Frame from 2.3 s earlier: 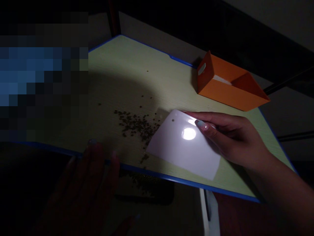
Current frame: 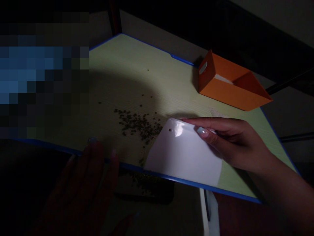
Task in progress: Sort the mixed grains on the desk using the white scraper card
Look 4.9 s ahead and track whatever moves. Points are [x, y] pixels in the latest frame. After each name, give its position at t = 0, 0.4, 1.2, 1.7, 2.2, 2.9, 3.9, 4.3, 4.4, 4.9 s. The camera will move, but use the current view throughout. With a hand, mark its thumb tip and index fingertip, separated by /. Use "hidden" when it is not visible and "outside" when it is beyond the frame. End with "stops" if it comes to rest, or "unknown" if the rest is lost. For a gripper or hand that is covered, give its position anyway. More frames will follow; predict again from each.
white scraper card: [184, 153] [182, 146] [180, 151] [182, 151] [182, 151] [180, 151] [181, 153] [184, 149] stops
right hand: [194, 133]/[183, 122] [193, 129]/[182, 116] [189, 133]/[177, 120] [190, 133]/[181, 120] [192, 132]/[183, 119] [191, 130]/[182, 118] [190, 131]/[179, 120] [193, 127]/[184, 116] stops

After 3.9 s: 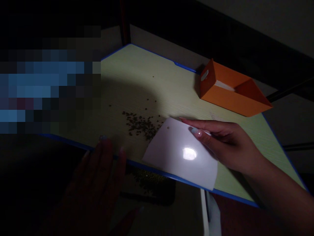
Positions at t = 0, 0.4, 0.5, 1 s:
right hand: [190, 133]/[181, 122] [194, 129]/[186, 119] stops

